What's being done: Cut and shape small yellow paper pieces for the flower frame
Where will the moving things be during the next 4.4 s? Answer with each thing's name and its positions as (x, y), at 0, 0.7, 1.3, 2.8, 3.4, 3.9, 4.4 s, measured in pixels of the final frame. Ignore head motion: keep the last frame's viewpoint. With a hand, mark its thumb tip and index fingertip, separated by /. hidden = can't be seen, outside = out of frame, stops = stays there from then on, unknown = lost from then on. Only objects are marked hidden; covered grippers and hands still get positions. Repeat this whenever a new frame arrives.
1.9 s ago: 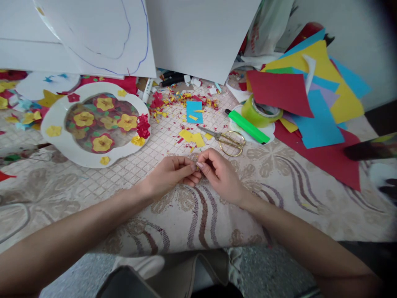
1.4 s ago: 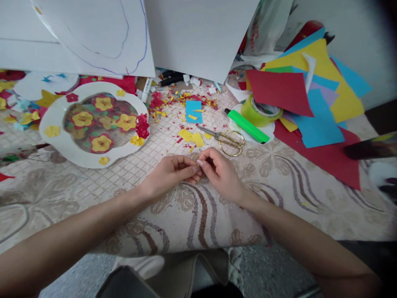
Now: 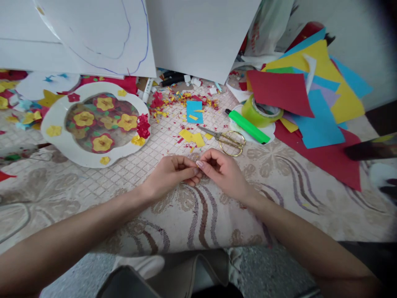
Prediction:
small yellow paper piece: (197, 165) (200, 166) (200, 165) (197, 164) (198, 162) (197, 159) (196, 157)
left hand: (202, 171)/(200, 173) (202, 171)/(202, 174) (201, 169)/(200, 172) (201, 168)/(200, 172) (200, 167)/(199, 169) (199, 164)/(196, 166) (198, 159)/(193, 162)
right hand: (199, 164)/(202, 167) (202, 162)/(204, 170) (203, 162)/(204, 170) (200, 164)/(200, 164) (201, 162)/(202, 165) (218, 147)/(219, 149) (231, 140)/(233, 140)

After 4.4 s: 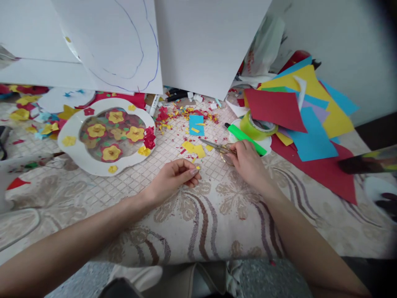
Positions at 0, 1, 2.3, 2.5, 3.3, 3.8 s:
small yellow paper piece: (198, 168) (190, 159) stops
gold-handled scissors: (222, 150) (209, 177) (210, 181) stops
left hand: (200, 170)/(195, 173) (191, 162)/(190, 164) stops
right hand: (230, 152)/(232, 152) (204, 188)/(219, 187) (202, 190)/(215, 194) (202, 189)/(216, 193) (203, 188)/(213, 195) (202, 188)/(212, 195)

